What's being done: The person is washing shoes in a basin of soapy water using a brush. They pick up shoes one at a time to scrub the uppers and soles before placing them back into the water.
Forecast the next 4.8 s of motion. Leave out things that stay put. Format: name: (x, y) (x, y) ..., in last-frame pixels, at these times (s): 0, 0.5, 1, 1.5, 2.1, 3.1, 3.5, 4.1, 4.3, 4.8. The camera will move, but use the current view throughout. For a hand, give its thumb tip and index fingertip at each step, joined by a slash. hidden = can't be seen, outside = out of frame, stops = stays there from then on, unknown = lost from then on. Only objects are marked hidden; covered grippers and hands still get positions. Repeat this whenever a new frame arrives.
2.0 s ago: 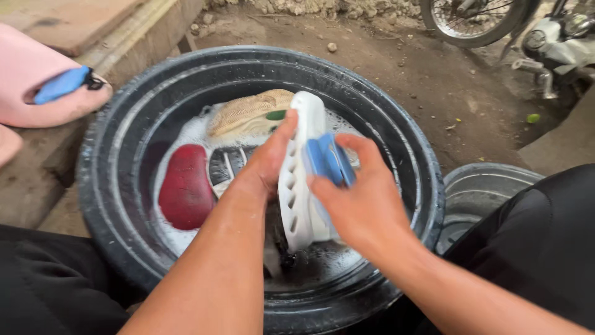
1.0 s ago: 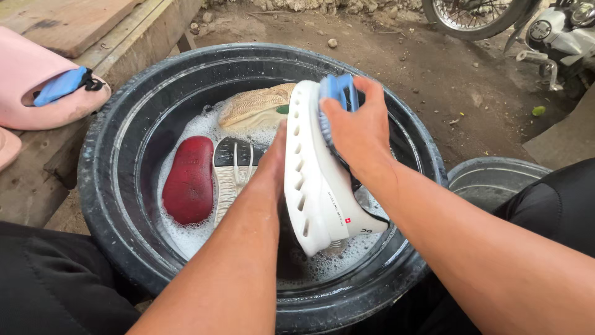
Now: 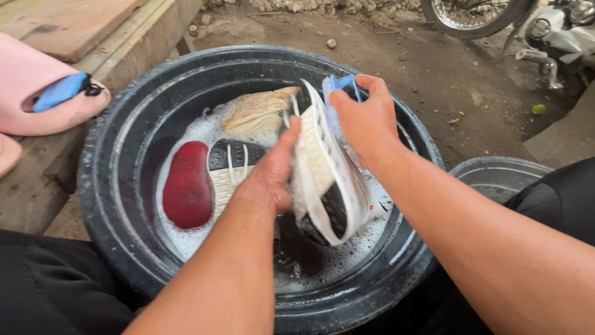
white sneaker with black sole patches: (324, 169) (276, 155) (286, 173) (311, 187) (278, 152) (309, 192) (287, 158) (277, 140) (286, 178) (286, 183)
blue scrub brush: (338, 97) (313, 165) (300, 123) (322, 96) (309, 172) (320, 102) (342, 148) (296, 158) (296, 148) (288, 139)
left hand: (296, 118)/(335, 134) (235, 111)/(274, 118) (259, 114)/(294, 131) (274, 125)/(302, 144) (254, 112)/(298, 122) (279, 128)/(307, 148) (245, 108)/(271, 124) (258, 112)/(244, 109) (270, 120)/(262, 122) (258, 115)/(256, 133)
right hand: (334, 94)/(355, 80) (301, 190)/(318, 142) (291, 146)/(312, 101) (306, 106)/(337, 71) (300, 197)/(324, 146) (314, 113)/(338, 82) (329, 155)/(349, 126) (292, 184)/(310, 139) (286, 172)/(304, 130) (275, 159)/(291, 110)

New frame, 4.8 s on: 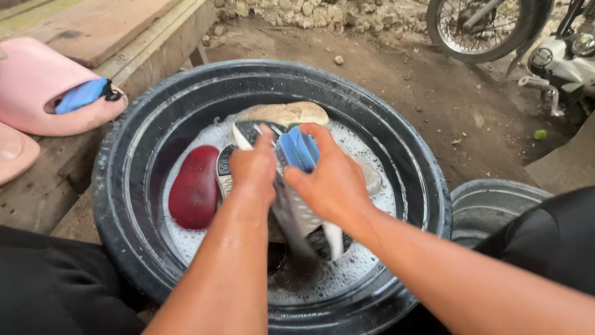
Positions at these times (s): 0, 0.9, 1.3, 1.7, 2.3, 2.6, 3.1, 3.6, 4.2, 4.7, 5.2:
white sneaker with black sole patches: (290, 194) (278, 175) (282, 180) (308, 160) (283, 157) (319, 183) (292, 165) (283, 152) (289, 168) (308, 171) (299, 171)
blue scrub brush: (298, 151) (301, 155) (305, 158) (354, 172) (323, 168) (333, 139) (324, 159) (319, 176) (323, 140) (337, 126) (347, 151)
left hand: (268, 125)/(263, 142) (248, 102)/(253, 127) (252, 113)/(255, 132) (271, 109)/(292, 125) (264, 123)/(278, 143) (296, 142)/(296, 161) (282, 135)/(284, 157) (269, 130)/(274, 151) (272, 144)/(282, 158) (285, 141)/(308, 153) (271, 138)/(304, 142)
right hand: (286, 169)/(303, 123) (296, 180)/(313, 131) (300, 189)/(314, 143) (361, 146)/(357, 156) (323, 181)/(335, 147) (324, 138)/(345, 117) (318, 175)/(338, 138) (319, 188)/(336, 153) (316, 145)/(338, 124) (335, 112)/(354, 105) (345, 137)/(357, 131)

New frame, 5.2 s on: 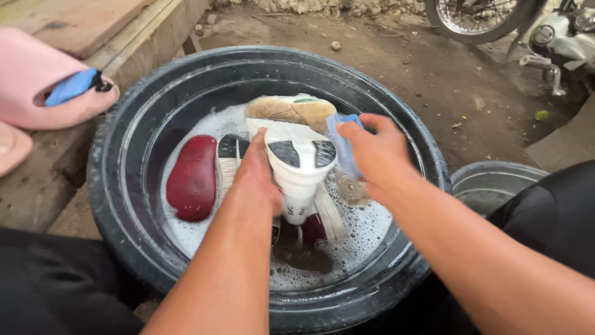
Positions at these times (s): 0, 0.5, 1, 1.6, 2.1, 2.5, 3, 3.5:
white sneaker with black sole patches: (297, 163) (294, 170) (285, 157) (305, 180) (304, 187) (299, 181) (314, 176) (320, 157)
blue scrub brush: (345, 140) (322, 151) (332, 171) (329, 145) (328, 160) (319, 135) (333, 120) (369, 169)
left hand: (267, 131)/(301, 133) (280, 136)/(306, 144) (268, 135)/(293, 143) (286, 145)/(301, 157) (286, 159)/(296, 175) (278, 153)/(302, 161) (294, 137)/(315, 149) (329, 164)/(308, 156)
right hand: (341, 126)/(354, 118) (313, 144)/(326, 123) (326, 177)/(342, 153) (318, 135)/(339, 125) (316, 150)/(339, 138) (303, 140)/(327, 116) (320, 115)/(349, 88) (357, 169)/(383, 140)

